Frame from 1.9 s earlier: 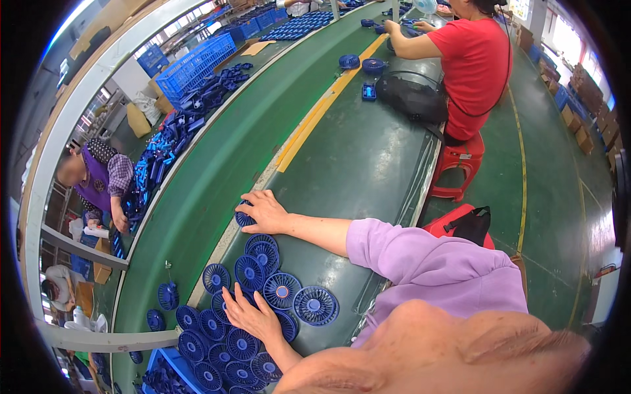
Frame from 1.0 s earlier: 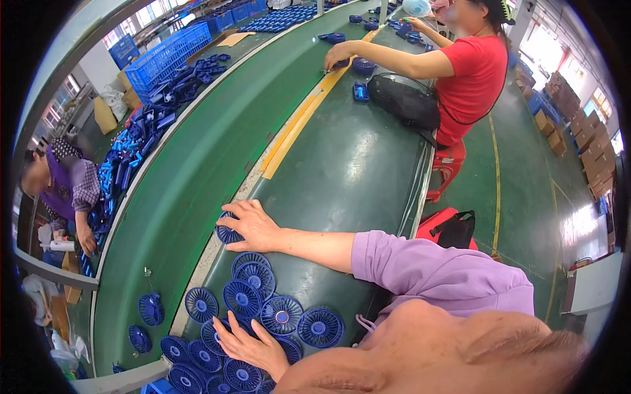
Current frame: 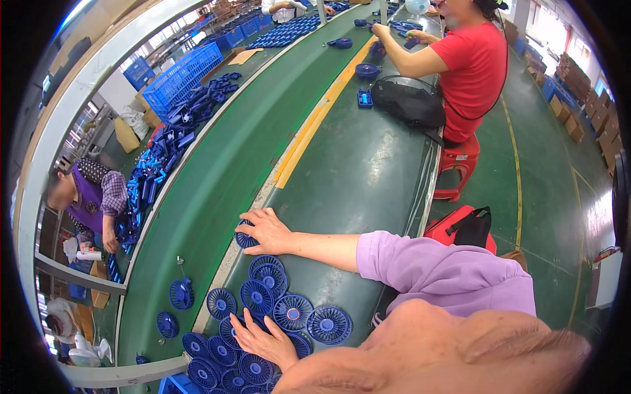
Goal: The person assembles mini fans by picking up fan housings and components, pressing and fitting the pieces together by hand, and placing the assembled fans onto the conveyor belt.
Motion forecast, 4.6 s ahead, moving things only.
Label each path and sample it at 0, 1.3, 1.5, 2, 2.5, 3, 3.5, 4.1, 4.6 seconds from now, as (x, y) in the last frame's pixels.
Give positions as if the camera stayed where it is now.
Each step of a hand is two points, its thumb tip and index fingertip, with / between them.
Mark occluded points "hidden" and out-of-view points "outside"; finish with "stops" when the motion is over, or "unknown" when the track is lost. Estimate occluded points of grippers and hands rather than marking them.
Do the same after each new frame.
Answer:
blue fan housing with blades: (181, 294) (181, 294) (181, 294) (187, 278) (218, 322) (235, 332) (228, 340) (241, 335) (225, 239)
round blue fan grille: hidden (246, 238) (239, 233) (187, 274) (217, 314) (243, 336) (232, 335) (244, 330) (227, 233)
left hand: (264, 318)/(245, 313) (269, 309)/(247, 302) (268, 311)/(245, 306) (269, 314)/(246, 309) (222, 332)/(219, 314) (202, 316)/(208, 289) (225, 317)/(198, 312) (206, 326)/(208, 305) (230, 287)/(219, 279)

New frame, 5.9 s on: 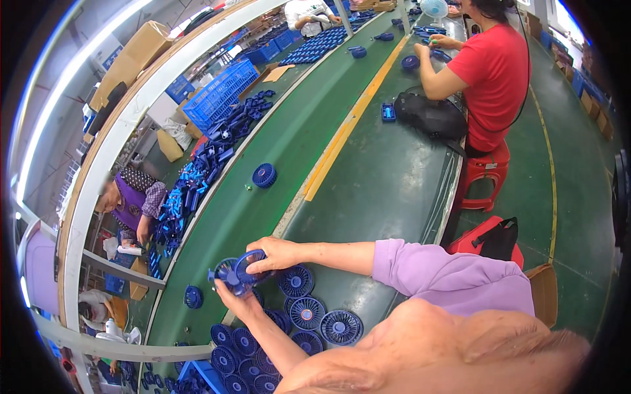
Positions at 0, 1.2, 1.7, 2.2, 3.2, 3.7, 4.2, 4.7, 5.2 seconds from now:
blue fan housing with blades: (231, 277) (241, 304) (239, 296) (238, 288) (277, 168) stops
blue fan housing with blades: (193, 296) (193, 296) (193, 296) (193, 296) (213, 260) (230, 259) (246, 275) (251, 306) (248, 303)
round blue fan grille: (253, 266) (244, 300) (241, 292) (239, 285) (276, 166) stops
round blue fan grille: (296, 282) (296, 282) (296, 282) (296, 282) (291, 280) (291, 273) (251, 273) (254, 304) (251, 300)
left hand: (217, 280)/(221, 269) (234, 308)/(235, 295) (234, 308)/(232, 294) (246, 293)/(235, 289) (210, 260)/(199, 268) (220, 261)/(218, 263) (226, 278)/(237, 264) (231, 308)/(239, 289) (253, 301)/(240, 302)
right hand: (249, 273)/(252, 264) (260, 321)/(233, 285) (258, 314)/(231, 286) (247, 291)/(238, 277) (289, 291)/(276, 279) (286, 279)/(278, 269) (254, 291)/(251, 276) (267, 324)/(235, 305) (244, 288)/(237, 307)

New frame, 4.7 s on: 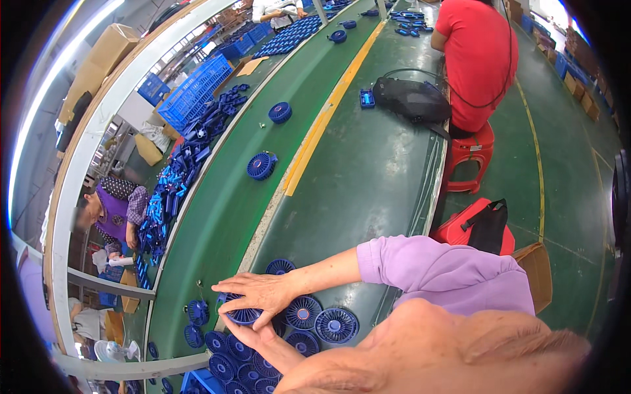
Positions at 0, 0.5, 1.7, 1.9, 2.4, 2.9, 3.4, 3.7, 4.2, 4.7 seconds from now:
blue fan housing with blades: (240, 312) (234, 310) (256, 150) stops
blue fan housing with blades: (198, 312) (198, 312) (201, 295) (209, 289) (214, 298) (227, 323) (211, 325) stops
round blue fan grille: (243, 308) (237, 305) (254, 148) stops
round blue fan grille: (281, 272) (281, 272) (281, 272) (281, 275) (221, 278) (237, 308) (222, 311) (229, 315) (221, 317) (221, 317)
left hand: (221, 312)/(226, 292) (242, 304)/(229, 306) (202, 284)/(192, 271) (214, 275)/(208, 270) (211, 292)/(216, 284) (229, 307)/(232, 288) (233, 305)/(225, 300) (229, 309)/(226, 297) (245, 297)/(228, 296) (237, 302)/(228, 296)
right hand: (259, 326)/(224, 309) (232, 291)/(227, 310) (263, 254)/(243, 235) (294, 275)/(270, 264) (243, 269)/(234, 260) (264, 315)/(230, 302) (242, 302)/(224, 289) (254, 316)/(227, 291) (237, 284)/(229, 296) (244, 294)/(232, 290)

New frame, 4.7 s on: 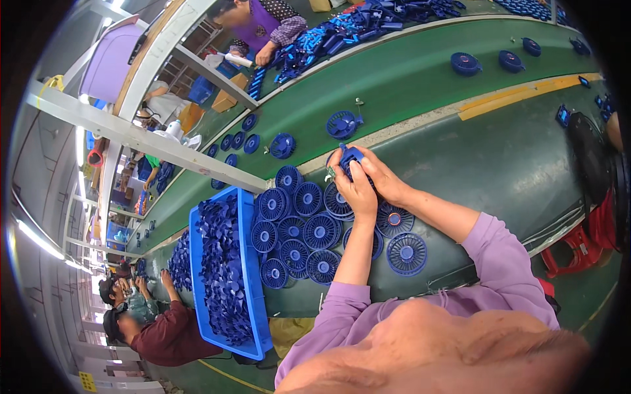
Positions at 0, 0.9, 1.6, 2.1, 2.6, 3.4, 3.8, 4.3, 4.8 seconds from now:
blue fan housing with blades: (351, 164) (421, 97) (448, 91) stops
blue fan housing with blades: (342, 124) (365, 114) (304, 145) (307, 180) (281, 202) (338, 151) (462, 76) stops
round blue fan grille: (356, 161) (420, 94) (449, 88) stops
round blue fan grille: (341, 167) (341, 167) (345, 165) (348, 132) (310, 184) (342, 145) (463, 72) stops
blue fan grille with red logo: (394, 219) (394, 219) (394, 219) (394, 219) (394, 219) (394, 219) (394, 219) (390, 220) (402, 231)
left hand: (350, 161)/(343, 150) (364, 110)/(356, 94) (295, 147)/(303, 140) (303, 165)/(314, 149) (317, 160)/(330, 146) (363, 152)/(353, 141) (272, 325)/(290, 310) (259, 385)/(254, 383) (272, 384)/(282, 388)
right hand: (361, 160)/(349, 149) (412, 114)/(419, 91) (361, 179)/(345, 166) (363, 123)/(363, 126) (344, 186)/(328, 142) (370, 121)/(366, 106) (376, 124)/(372, 109) (396, 228)/(376, 198) (412, 253)/(387, 222)

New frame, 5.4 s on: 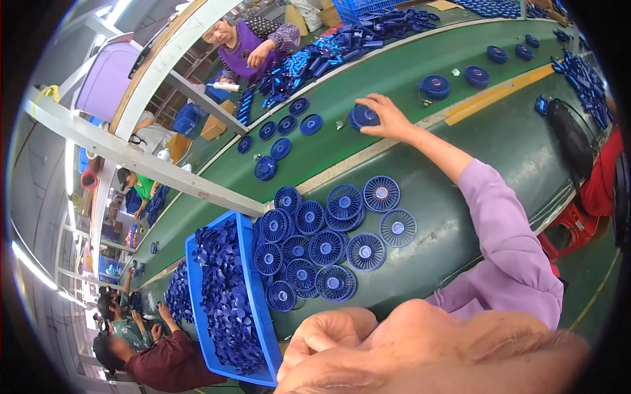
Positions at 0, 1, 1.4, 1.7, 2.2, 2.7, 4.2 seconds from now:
blue fan housing with blades: (362, 119) (331, 177) (336, 180) (343, 182) (328, 187) (344, 155) (368, 90)
blue fan housing with blades: (265, 167) (265, 167) (265, 167) (265, 167) (265, 167) (265, 167) (303, 126)
round blue fan grille: (365, 115) (334, 168) (351, 147) (342, 167) (334, 183) (346, 151) (368, 89)
round blue fan grille: (344, 202) (344, 202) (344, 202) (344, 202) (344, 202) (344, 202) (310, 127)
left hand: (325, 383)/(318, 380) (305, 176)/(322, 155) (307, 173)/(323, 156) (311, 173)/(332, 155) (310, 187)/(313, 169) (356, 182)/(344, 170) (401, 219)/(397, 203)
right hand: (363, 132)/(356, 103) (338, 189)/(322, 159) (346, 161)/(340, 148) (344, 174)/(329, 142) (341, 209)/(319, 161) (347, 154)/(339, 132) (319, 140)/(313, 126)

